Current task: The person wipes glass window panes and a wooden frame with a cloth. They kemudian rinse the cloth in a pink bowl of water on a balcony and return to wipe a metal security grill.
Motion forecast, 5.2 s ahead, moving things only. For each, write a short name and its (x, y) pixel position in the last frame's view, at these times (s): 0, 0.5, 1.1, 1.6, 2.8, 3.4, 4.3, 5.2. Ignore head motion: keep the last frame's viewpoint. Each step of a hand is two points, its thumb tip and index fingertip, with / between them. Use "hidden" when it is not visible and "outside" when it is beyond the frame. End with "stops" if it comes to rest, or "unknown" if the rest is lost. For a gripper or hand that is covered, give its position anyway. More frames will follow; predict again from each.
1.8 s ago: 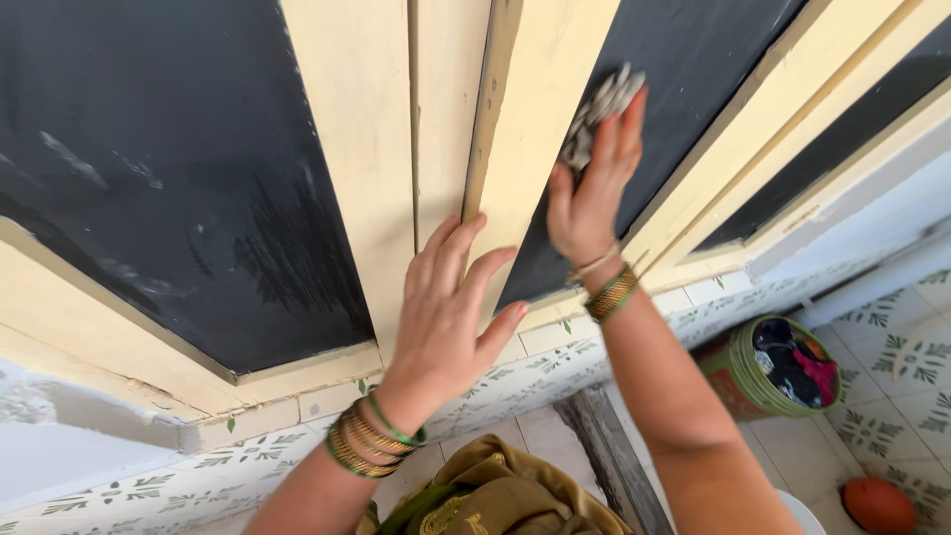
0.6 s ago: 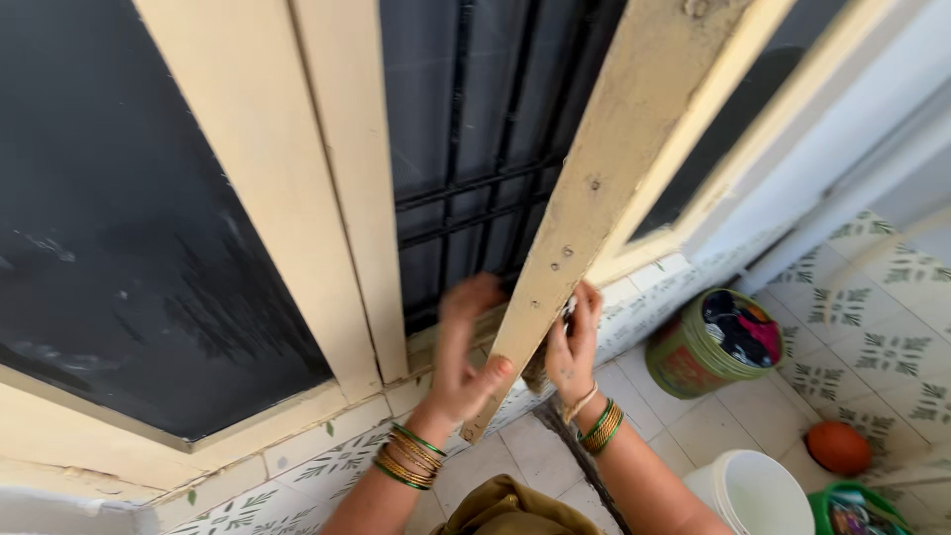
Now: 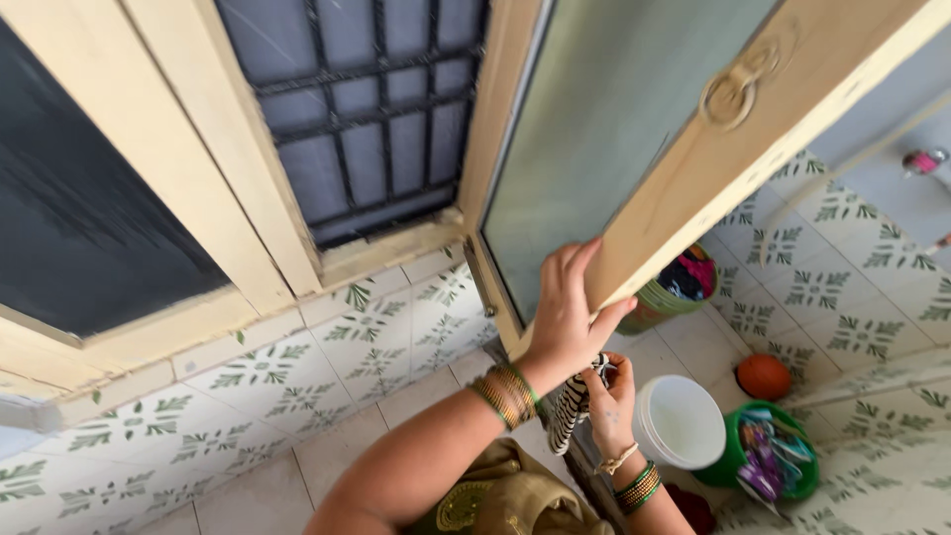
black-and-white striped cloth: (572, 404) (541, 405) (703, 513) outside outside outside hidden hidden
cream-framed glass window shutter: (624, 149) (568, 202) (614, 337) hidden hidden hidden hidden hidden
left hand: (629, 301)/(595, 236) (610, 334)/(608, 249) (663, 532)/(671, 506) outside outside outside outside outside
right hand: (585, 363)/(595, 353) (558, 393)/(567, 380) outside/(760, 523) outside outside outside outside outside

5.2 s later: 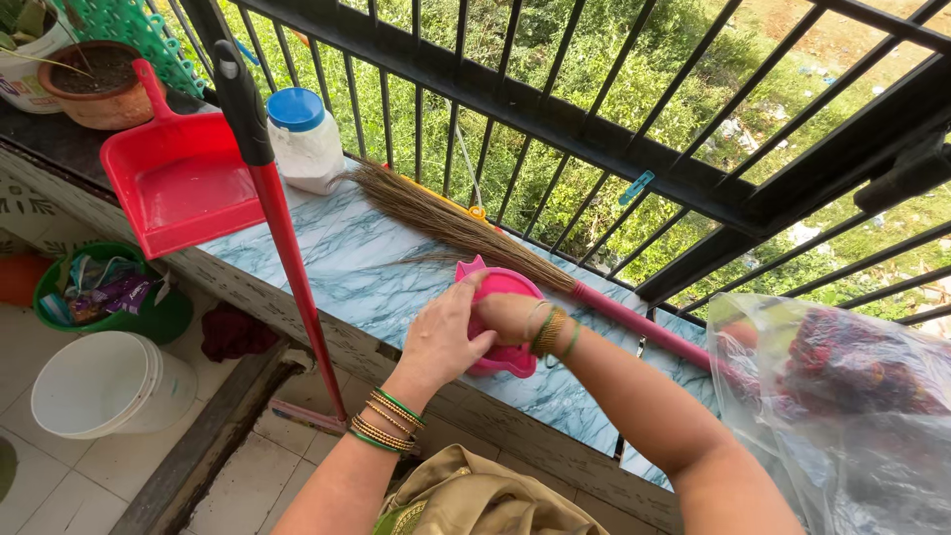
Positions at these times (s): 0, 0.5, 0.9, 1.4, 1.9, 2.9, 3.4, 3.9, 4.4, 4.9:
black-and-white striped cloth: hidden (505, 281) (510, 279) (517, 277) (504, 281) (514, 293) (519, 291) (524, 288) (528, 321) hidden
left hand: (496, 334)/(482, 271) (486, 295)/(482, 280) (486, 317)/(488, 308) (521, 271)/(515, 256) (520, 313)/(506, 249) (534, 293)/(558, 253) (502, 232)/(510, 220) (550, 266)/(552, 230) (576, 272)/(604, 230) (537, 222)/(549, 195)
right hand: (486, 341)/(469, 330) (529, 274)/(522, 267) (513, 340)/(514, 338) (487, 307)/(487, 279) (513, 291)/(509, 260) (480, 325)/(497, 327) (470, 314)/(476, 262) (524, 295)/(482, 281) (519, 343)/(511, 343) (496, 298)/(494, 261)

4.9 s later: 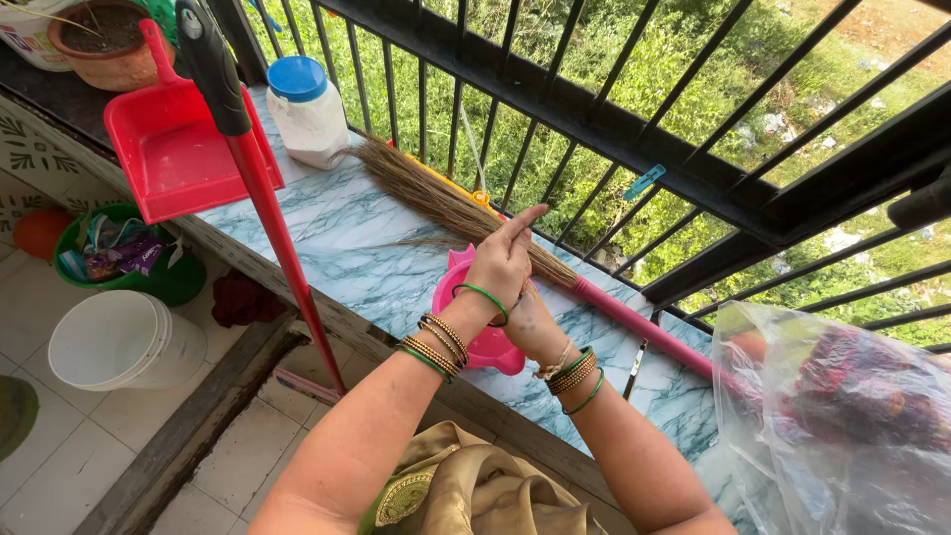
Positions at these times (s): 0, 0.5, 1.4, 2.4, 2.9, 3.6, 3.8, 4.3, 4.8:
left hand: (530, 231)/(544, 205) (536, 230)/(538, 212) (524, 277)/(546, 239) (472, 231)/(480, 212) (467, 233)/(478, 216) (452, 233)/(465, 219) (448, 234)/(461, 221) (443, 235)/(455, 222) (437, 237)/(449, 223)
right hand: (486, 304)/(487, 267) (484, 297)/(500, 259) (468, 351)/(473, 344) (461, 307)/(470, 271) (456, 311)/(463, 276) (451, 310)/(459, 273) (450, 310)/(459, 276) (448, 310)/(455, 276) (443, 310)/(450, 275)

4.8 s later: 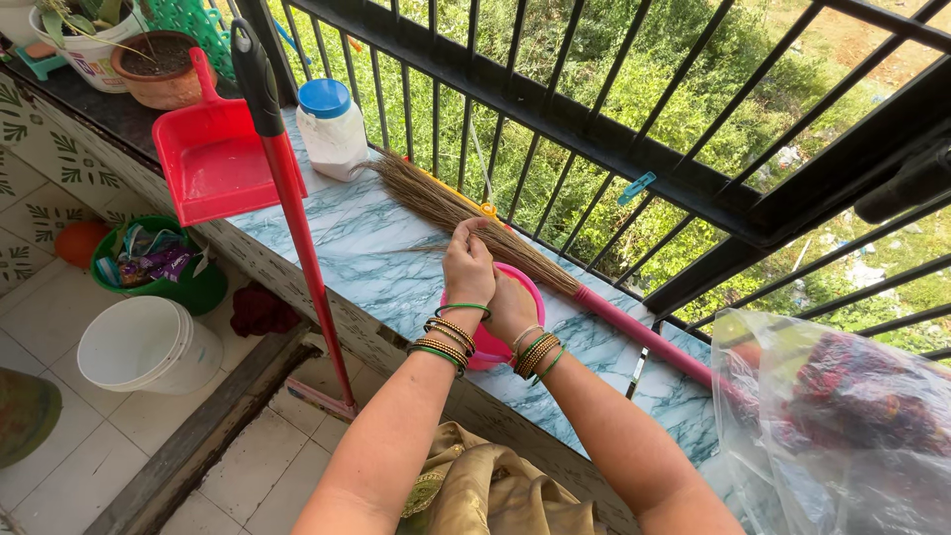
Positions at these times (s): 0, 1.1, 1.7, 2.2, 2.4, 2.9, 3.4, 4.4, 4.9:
black-and-white striped cloth: hidden (439, 331) (283, 450) outside outside outside outside hidden hidden
left hand: (475, 235)/(487, 223) (424, 332)/(431, 307) (277, 486)/(263, 421) outside outside outside outside unknown
right hand: (474, 308)/(482, 275) (442, 322)/(445, 292) (279, 446)/(286, 391) outside outside outside outside unknown

